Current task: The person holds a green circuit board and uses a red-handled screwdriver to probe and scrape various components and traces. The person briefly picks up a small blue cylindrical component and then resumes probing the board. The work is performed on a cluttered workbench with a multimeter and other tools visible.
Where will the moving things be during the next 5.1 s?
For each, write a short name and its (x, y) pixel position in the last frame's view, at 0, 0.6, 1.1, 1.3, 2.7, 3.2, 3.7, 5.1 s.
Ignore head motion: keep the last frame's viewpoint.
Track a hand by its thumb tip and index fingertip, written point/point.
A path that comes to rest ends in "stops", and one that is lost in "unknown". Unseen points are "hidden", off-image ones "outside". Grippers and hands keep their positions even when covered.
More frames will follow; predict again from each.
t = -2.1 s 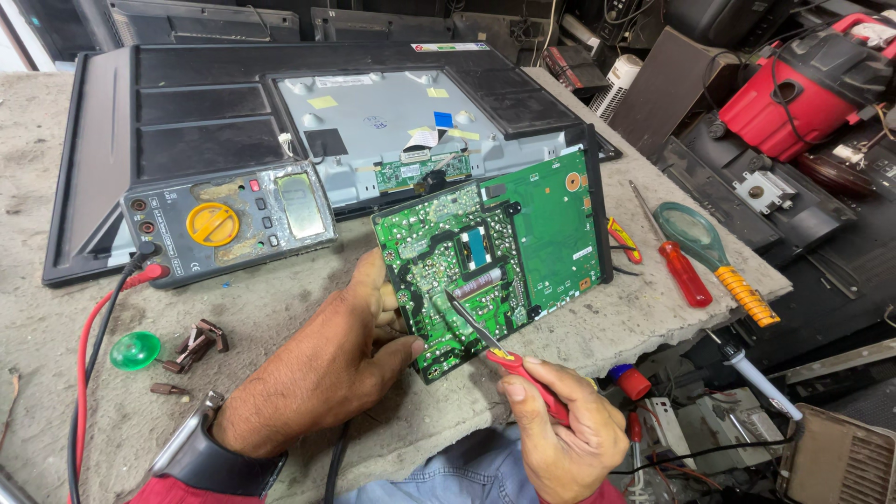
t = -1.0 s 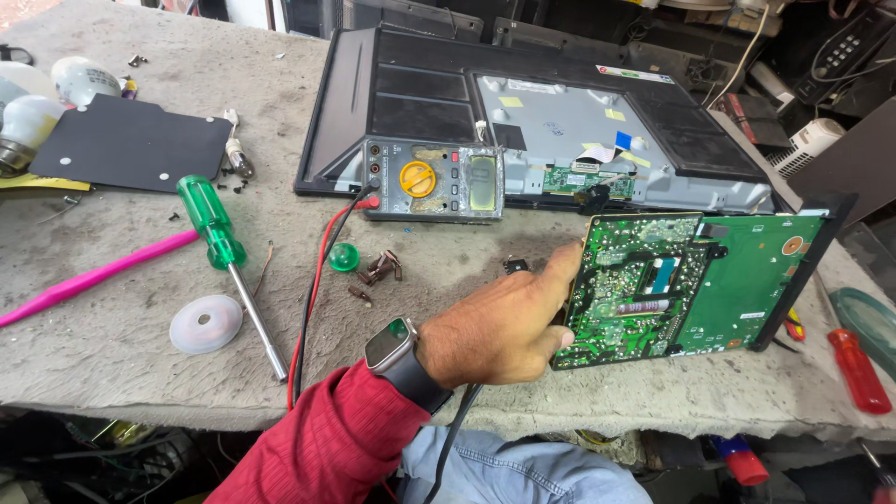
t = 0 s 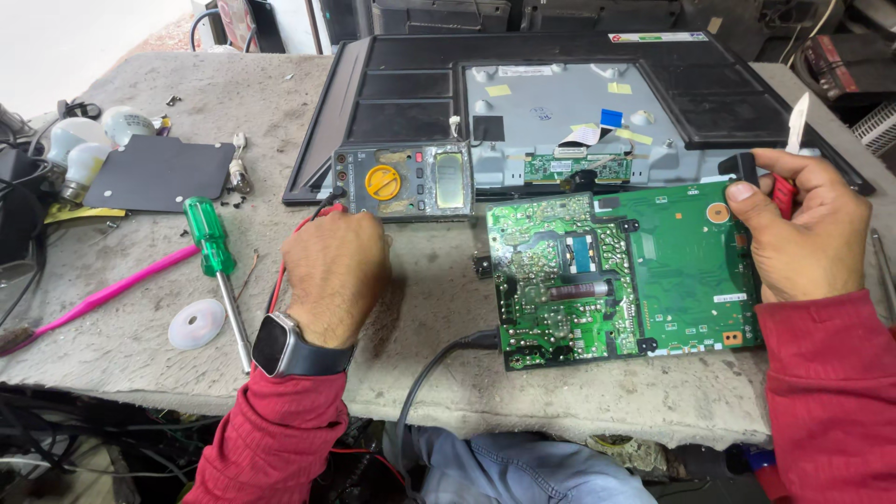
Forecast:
green circuit board: (626, 277) (613, 278) (586, 292) (586, 292) (586, 292) (586, 292) (586, 292) (612, 297)
red-handled screwdriver: (785, 185) (766, 207) (871, 209) (656, 217) (620, 181) (623, 180) (646, 211) (797, 216)
small blue component: hidden hidden (586, 196) (568, 187) (561, 203) (558, 201) hidden (271, 230)
left hand: (367, 238)/(363, 251) (435, 206)/(425, 221) (574, 189)/(575, 214) (562, 187)/(563, 218) (557, 213)/(554, 227) (557, 219)/(556, 233) (421, 132)/(408, 135) (283, 153)/(283, 154)
right hand: (733, 195)/(756, 162) (725, 214)/(737, 181) (809, 182)/(817, 165) (594, 228)/(610, 191) (590, 219)/(583, 213) (597, 222)/(593, 211) (603, 207)/(606, 194) (742, 213)/(767, 210)

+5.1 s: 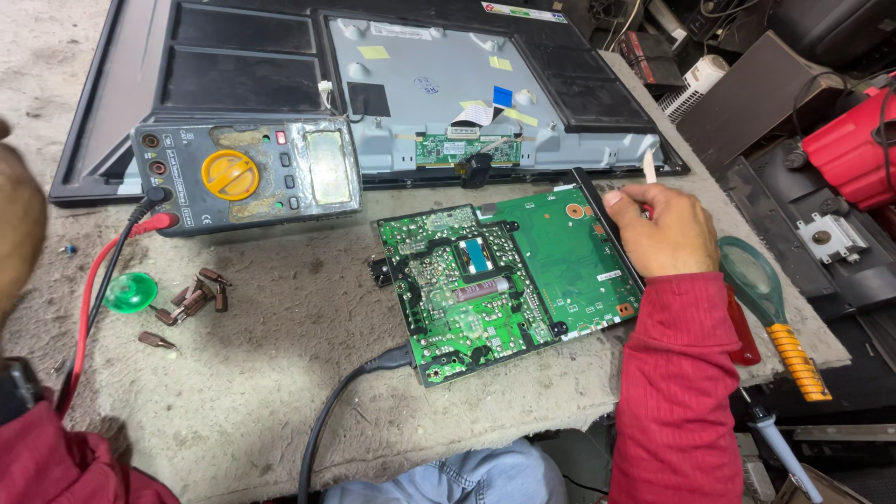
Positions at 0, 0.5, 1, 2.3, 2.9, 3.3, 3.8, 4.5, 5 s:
green circuit board: (507, 280) (509, 277) (526, 265) (529, 265) (532, 267) (528, 266) (523, 267) (518, 268) (520, 260)
red-handled screwdriver: (650, 199) (643, 202) (710, 175) (718, 178) (726, 179) (718, 180) (713, 183) (714, 246) (489, 274)
left hand: (67, 127)/(67, 128) (378, 242)/(357, 242) (402, 256)/(413, 230) (406, 246)/(401, 248) (399, 244)/(409, 238) (396, 241)/(419, 226) (398, 249)/(414, 218) (404, 277)/(420, 210) (410, 282)/(421, 212)
right hand: (611, 197)/(627, 193) (605, 200)/(616, 205) (666, 188)/(664, 194) (687, 189)/(669, 210) (696, 187)/(677, 217) (684, 191)/(666, 206) (675, 195)/(662, 211) (677, 225)/(756, 184) (512, 299)/(510, 275)

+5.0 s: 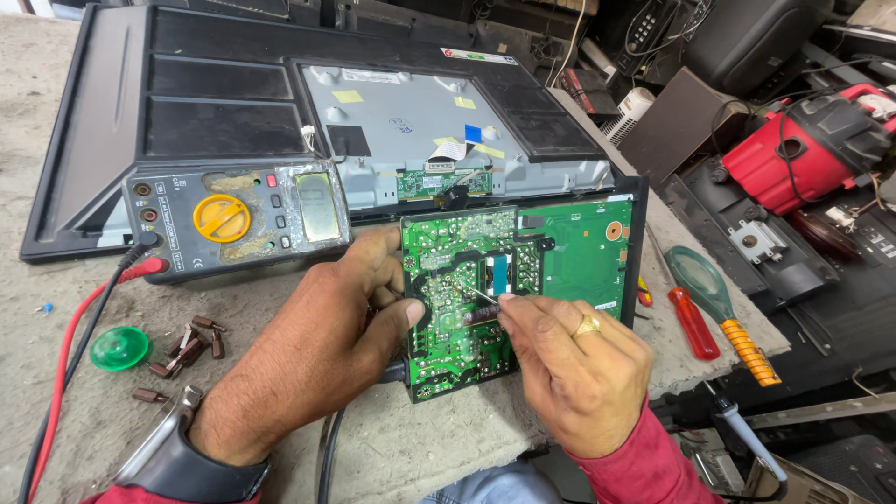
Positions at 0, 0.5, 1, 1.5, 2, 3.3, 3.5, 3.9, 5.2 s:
red-handled screwdriver: (491, 298) (488, 300) (501, 298) (489, 298) (494, 310) (536, 386) (550, 386) (543, 394) (539, 394)
right hand: (513, 320)/(513, 298) (516, 327)/(509, 300) (523, 314)/(526, 296) (523, 320)/(506, 294) (524, 324)/(527, 312) (486, 354)/(505, 330) (498, 341)/(510, 326) (496, 347)/(508, 335) (489, 356)/(499, 341)

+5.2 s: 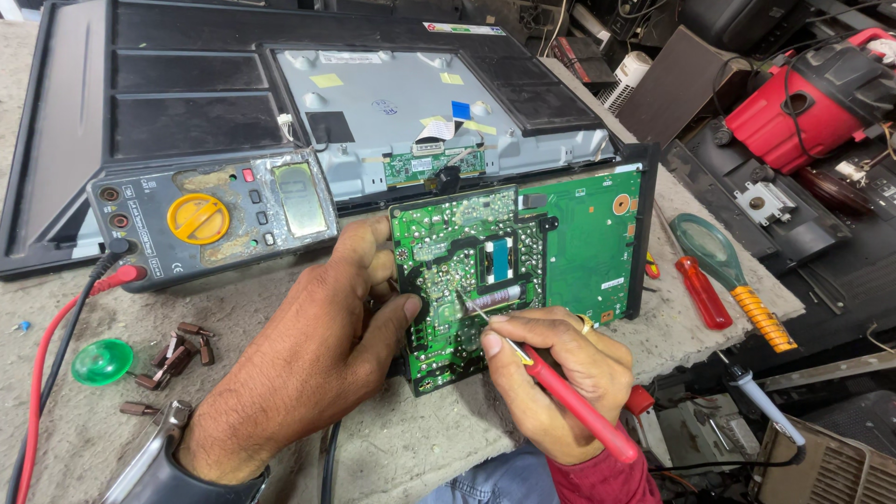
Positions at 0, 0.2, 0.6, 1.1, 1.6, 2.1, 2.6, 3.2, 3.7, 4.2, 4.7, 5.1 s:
red-handled screwdriver: (546, 375) (546, 372) (548, 379) (549, 371) (550, 365) (550, 366) (553, 366) (550, 374) (550, 369) (552, 364) (560, 356) (552, 360)

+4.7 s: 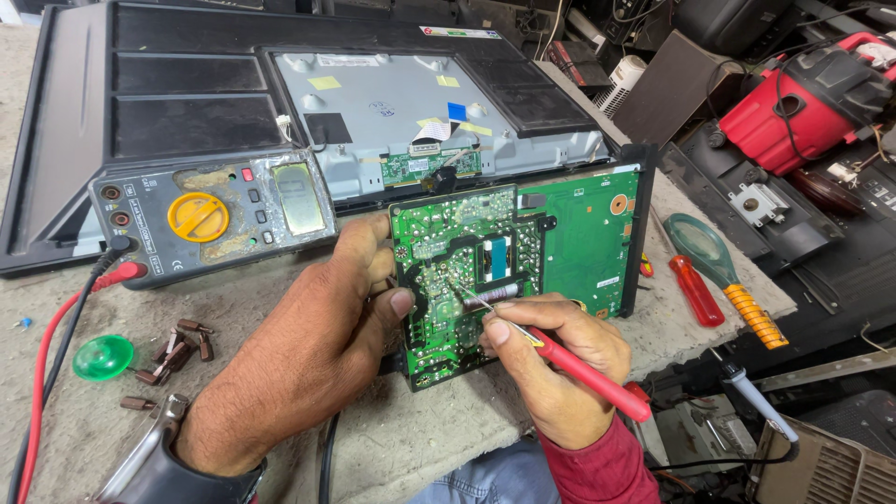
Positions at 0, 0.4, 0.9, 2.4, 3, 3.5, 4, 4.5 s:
red-handled screwdriver: (553, 351) (546, 354) (548, 359) (757, 405) (786, 427) (563, 355) (549, 349) (546, 351)
right hand: (495, 327)/(503, 313) (489, 332)/(497, 318) (489, 332)/(501, 313) (707, 378)/(705, 371) (735, 384)/(738, 371) (504, 324)/(512, 310) (494, 318)/(498, 303) (488, 317)/(493, 301)

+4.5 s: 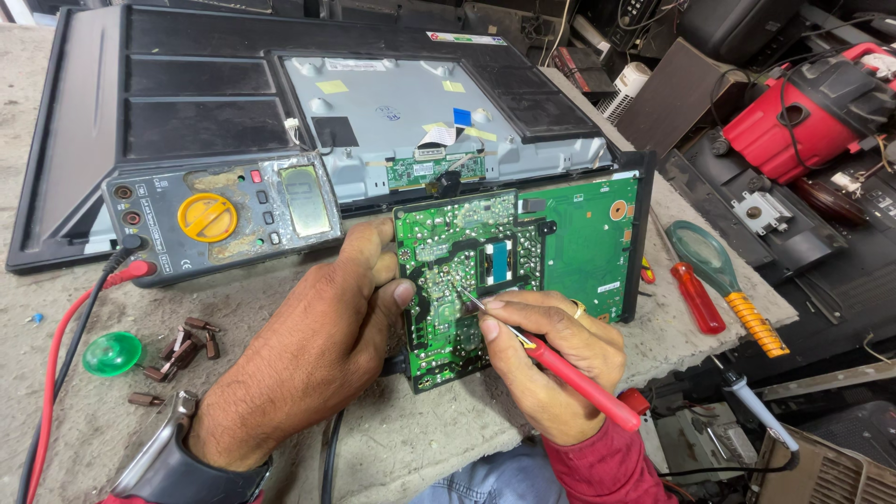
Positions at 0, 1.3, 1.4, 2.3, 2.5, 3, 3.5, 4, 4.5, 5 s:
red-handled screwdriver: (546, 357) (528, 382) (525, 382) (529, 380) (522, 375) (536, 382) (535, 386) (536, 384) (550, 381) (537, 373)
left hand: (402, 285)/(411, 233) (408, 285)/(429, 241) (407, 284)/(425, 240) (409, 285)/(412, 227) (407, 287)/(412, 228) (408, 287)/(416, 227) (408, 287)/(412, 222) (410, 286)/(417, 224) stops

